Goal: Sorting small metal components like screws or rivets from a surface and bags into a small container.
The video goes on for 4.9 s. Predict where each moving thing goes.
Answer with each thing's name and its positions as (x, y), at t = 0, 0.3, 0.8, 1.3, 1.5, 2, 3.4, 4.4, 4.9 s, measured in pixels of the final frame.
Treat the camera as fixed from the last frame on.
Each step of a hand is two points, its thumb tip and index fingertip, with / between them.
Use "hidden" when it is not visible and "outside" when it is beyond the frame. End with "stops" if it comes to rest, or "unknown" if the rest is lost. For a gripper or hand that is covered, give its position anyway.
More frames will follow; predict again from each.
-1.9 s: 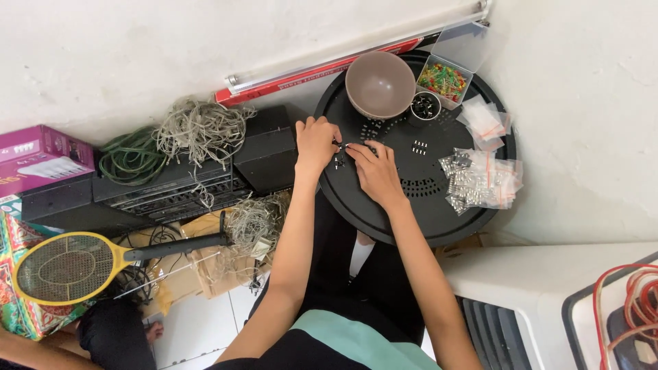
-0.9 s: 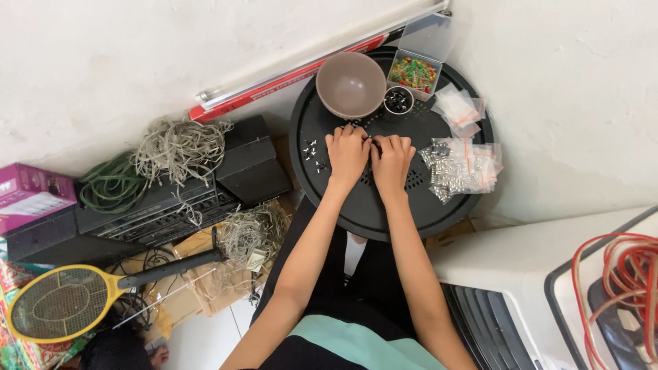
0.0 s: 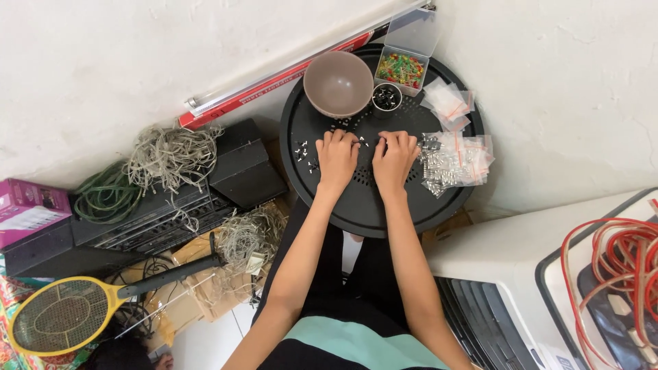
small black and silver component: (361, 139) (361, 141) (361, 140) (362, 139) (363, 139) (368, 138) (378, 136) (379, 135) hidden
small black and silver component: (367, 145) (369, 144) (368, 142) (376, 140) (385, 139) (387, 141) hidden hidden hidden
left hand: (357, 145)/(355, 143) (357, 144)/(355, 144) (356, 145)/(354, 145) (359, 144)/(356, 142) (361, 146)/(357, 143) (367, 144)/(362, 141) (372, 140)/(372, 145) (376, 142)/(373, 141) (375, 136)/(381, 134)
right hand: (384, 136)/(379, 139) (376, 137)/(375, 140) (370, 141)/(370, 142) (379, 138)/(379, 144) (386, 138)/(383, 140) (394, 139)/(390, 139) (399, 142)/(396, 140) stops

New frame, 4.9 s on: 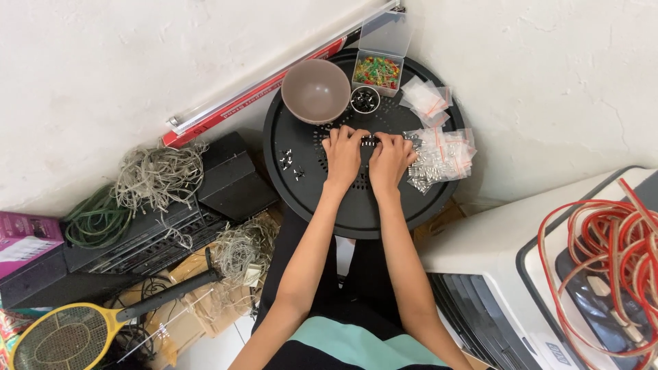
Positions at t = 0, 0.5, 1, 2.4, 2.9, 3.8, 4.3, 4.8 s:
small black and silver component: hidden hidden hidden hidden hidden (286, 153) (297, 168) (330, 150)
small black and silver component: hidden hidden hidden hidden hidden (287, 174) (299, 171) (334, 150)
left hand: (356, 138)/(361, 135) (353, 135)/(362, 130) (355, 141)/(366, 138) (352, 142)/(358, 138) (353, 142)/(359, 138) (288, 156)/(287, 154) (297, 176)/(296, 172) (329, 153)/(324, 151)
right hand: (381, 137)/(377, 142) (379, 138)/(377, 141) (381, 140)/(377, 140) (377, 136)/(374, 142) (369, 139)/(365, 141) (306, 171)/(291, 172) (302, 172)/(301, 169) (334, 154)/(338, 151)

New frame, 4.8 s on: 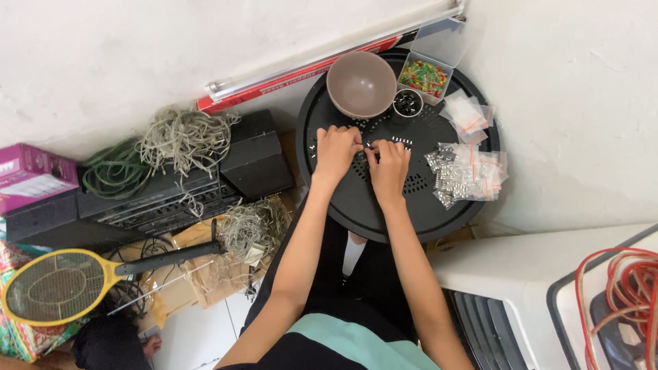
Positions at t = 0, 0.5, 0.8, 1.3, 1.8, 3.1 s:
small black and silver component: (363, 145) (380, 144) (374, 144) (381, 140) (386, 141) (388, 137)
small black and silver component: (368, 146) (384, 146) (384, 145) (395, 146) stops
left hand: (361, 148)/(357, 144) (380, 143)/(372, 142) (373, 148)/(372, 143) (379, 145)/(377, 142) (386, 147)/(380, 141) (382, 141)/(381, 143)
right hand: (367, 149)/(372, 148) (384, 149)/(388, 151) (384, 144)/(387, 148) (407, 144)/(408, 144) (416, 147)/(416, 146) (417, 148)/(415, 144)

